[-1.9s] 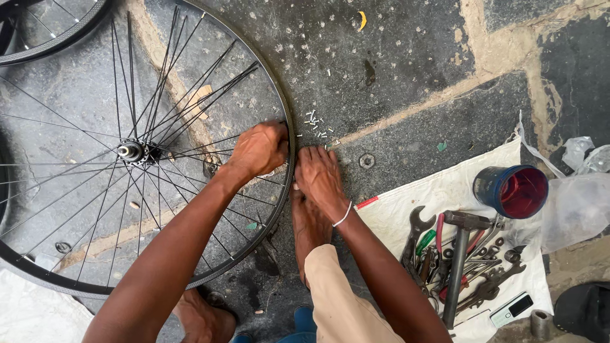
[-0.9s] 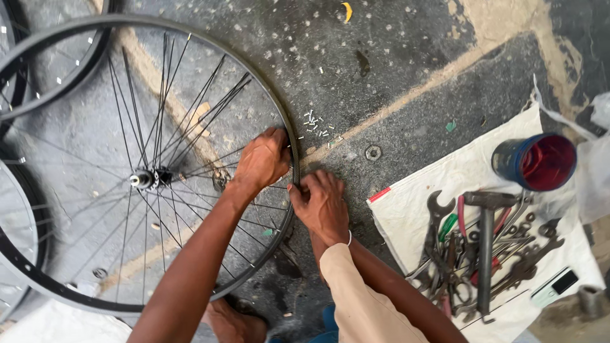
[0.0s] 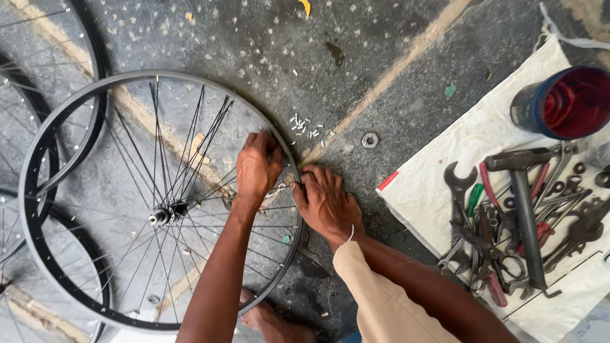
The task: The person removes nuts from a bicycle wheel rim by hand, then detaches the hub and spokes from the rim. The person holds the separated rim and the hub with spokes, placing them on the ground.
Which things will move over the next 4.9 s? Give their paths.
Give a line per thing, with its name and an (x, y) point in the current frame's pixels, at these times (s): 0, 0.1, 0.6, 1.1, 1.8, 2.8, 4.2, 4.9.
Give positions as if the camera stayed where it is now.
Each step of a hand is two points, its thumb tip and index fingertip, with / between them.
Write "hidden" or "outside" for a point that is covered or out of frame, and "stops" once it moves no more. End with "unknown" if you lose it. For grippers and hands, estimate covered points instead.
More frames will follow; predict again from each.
left hand: (276, 149)/(273, 146) (277, 150)/(275, 146) (275, 151)/(275, 147) (273, 148)/(276, 142) (278, 159)/(278, 158) (275, 159)/(275, 156) (275, 154)/(272, 155) (284, 152)/(283, 147)
right hand: (296, 188)/(305, 183) (296, 186)/(305, 181) (296, 187)/(304, 182) (295, 184)/(304, 181) (291, 192)/(302, 185) (290, 150)/(284, 145) (300, 147)/(297, 149) (298, 153)/(297, 147)

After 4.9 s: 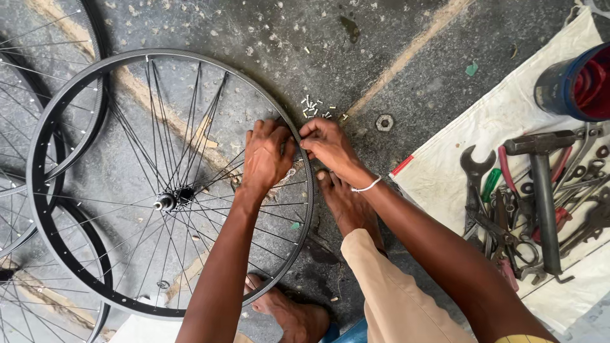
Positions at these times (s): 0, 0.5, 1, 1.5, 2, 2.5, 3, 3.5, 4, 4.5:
black spoked bicycle wheel: (172, 191) (174, 190) (172, 175) (190, 167) (204, 167) (216, 169) (218, 162) (223, 168) (221, 171) (217, 169)
left hand: (290, 141)/(289, 136) (292, 144)/(292, 138) (321, 181)/(301, 154) (324, 175)/(312, 160) (295, 243)/(286, 227) (286, 258)/(276, 266) (287, 259)/(278, 261) (297, 259)/(289, 259) (294, 264)/(290, 261) (295, 255)/(283, 264)
right hand: (304, 143)/(303, 136) (310, 137)/(307, 136) (312, 134)/(312, 138) (323, 142)/(322, 147) (338, 137)/(333, 132) (333, 123)/(329, 120) (337, 118)/(336, 113) (339, 120)/(337, 115) (332, 119)/(331, 117) (331, 116)/(333, 120)

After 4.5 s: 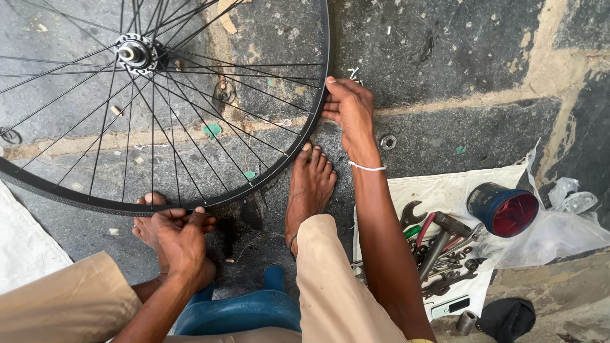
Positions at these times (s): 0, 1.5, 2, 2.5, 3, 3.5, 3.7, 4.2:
black spoked bicycle wheel: (138, 53) (110, 34) (110, 39) (119, 38) (118, 33) (113, 30) (104, 28) (106, 26)
left hand: (198, 207)/(181, 214) (297, 81)/(306, 70) (290, 84)/(300, 68) (297, 77)/(306, 70) (305, 75)/(305, 70) (302, 71)/(302, 69) stops
right hand: (330, 85)/(326, 89) (319, 84)/(311, 78) (315, 80)/(309, 74) (315, 74)/(312, 77) (316, 74)/(313, 72) (314, 73)/(311, 77) (314, 77)/(310, 77) (309, 75)/(310, 62)

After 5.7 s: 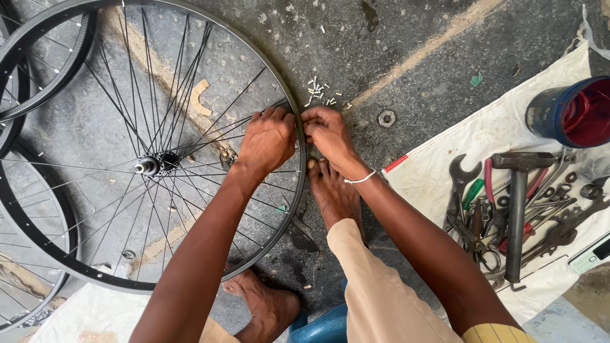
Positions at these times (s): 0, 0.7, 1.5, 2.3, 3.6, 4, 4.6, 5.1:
black spoked bicycle wheel: (152, 156) (148, 158) (143, 160) (143, 157) (147, 163) (144, 157) (138, 162) (137, 165)
left hand: (290, 128)/(287, 127) (278, 126)/(282, 125) (276, 124)/(276, 118) (278, 124)/(276, 111) (278, 116)/(277, 112) (286, 141)/(283, 139) (270, 120)/(273, 117) (276, 127)/(278, 123)
right hand: (309, 129)/(300, 121) (304, 125)/(294, 115) (288, 140)/(291, 136) (294, 143)/(295, 137) (303, 111)/(304, 109) (307, 131)/(304, 131) (289, 157)/(301, 147) (297, 116)/(296, 121)

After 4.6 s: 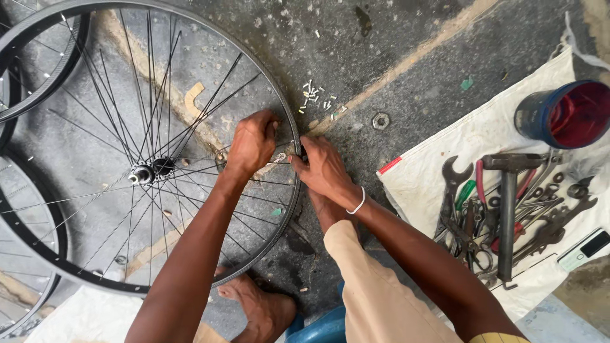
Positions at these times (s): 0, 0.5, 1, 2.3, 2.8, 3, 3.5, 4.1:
left hand: (274, 121)/(278, 117) (280, 127)/(282, 124) (281, 123)/(281, 122) (283, 126)/(282, 125) (273, 112)/(273, 110) (286, 131)/(284, 129) (281, 131)/(282, 133) (286, 132)/(287, 131)
right hand: (292, 157)/(305, 147) (301, 117)/(300, 123) (298, 122)/(292, 114) (302, 116)/(298, 114) (290, 152)/(301, 149) (293, 153)/(304, 149) (294, 158)/(293, 126) (308, 140)/(295, 104)

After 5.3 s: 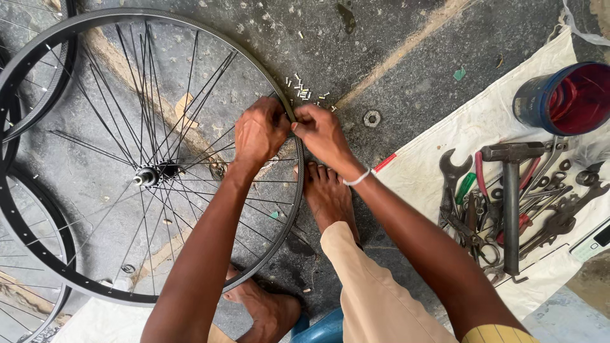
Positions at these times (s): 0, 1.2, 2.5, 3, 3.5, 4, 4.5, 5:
black spoked bicycle wheel: (151, 167) (140, 163) (137, 159) (139, 158) (138, 157) (143, 160) (145, 157) (147, 163)
left hand: (279, 115)/(276, 113) (275, 115)/(273, 113) (275, 117)/(274, 114) (273, 120)/(276, 111) (274, 119)/(278, 113) (268, 104)/(268, 97) (285, 141)/(285, 138) (278, 137)/(283, 133)
right hand: (292, 124)/(291, 116) (284, 153)/(298, 147) (300, 120)/(299, 111) (296, 120)/(287, 111) (292, 119)/(287, 109) (303, 114)/(300, 110) (304, 145)/(303, 144) (304, 129)/(303, 134)

